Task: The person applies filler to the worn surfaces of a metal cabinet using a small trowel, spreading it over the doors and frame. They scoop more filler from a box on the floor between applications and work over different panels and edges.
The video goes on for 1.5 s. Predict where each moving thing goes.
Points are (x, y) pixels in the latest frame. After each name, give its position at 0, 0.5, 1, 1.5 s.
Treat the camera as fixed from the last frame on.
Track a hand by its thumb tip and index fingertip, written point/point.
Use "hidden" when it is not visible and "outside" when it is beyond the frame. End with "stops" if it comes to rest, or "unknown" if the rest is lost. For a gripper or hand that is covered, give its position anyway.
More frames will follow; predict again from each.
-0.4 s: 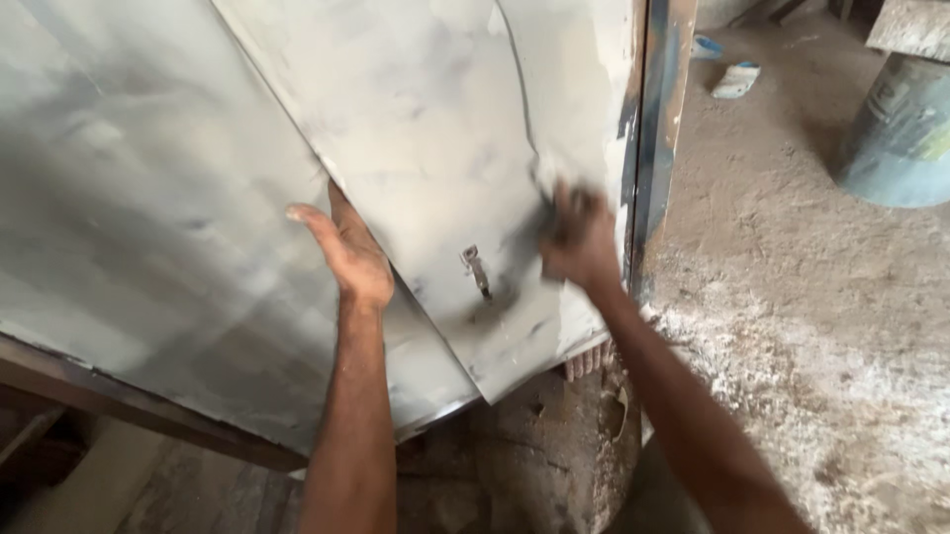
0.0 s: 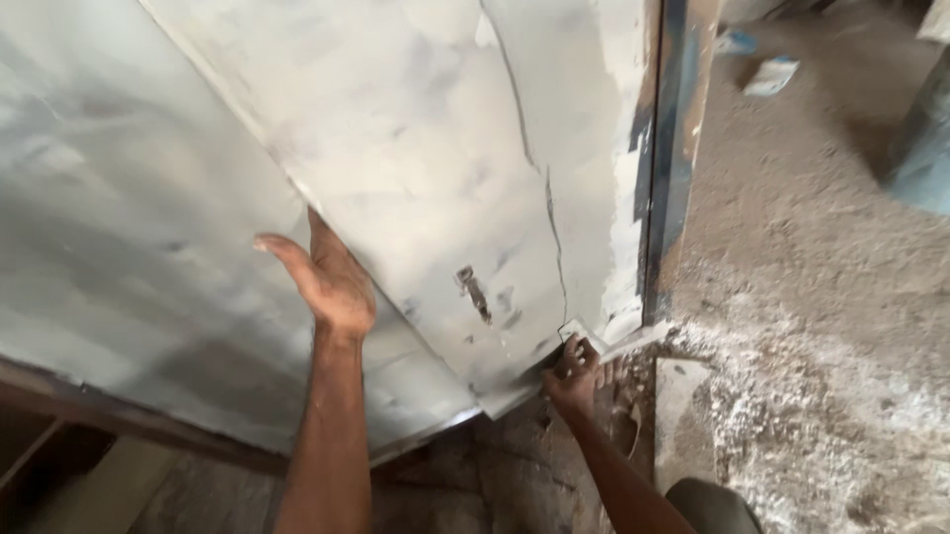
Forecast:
flat filler trowel: (576, 338) (616, 22) outside (606, 283)
left hand: (261, 253)/(321, 176) (304, 223)/(344, 181) (323, 224)/(354, 182) (269, 256)/(311, 180)
right hand: (550, 367)/(571, 330) (629, 123)/(589, 51) outside (592, 310)/(571, 300)

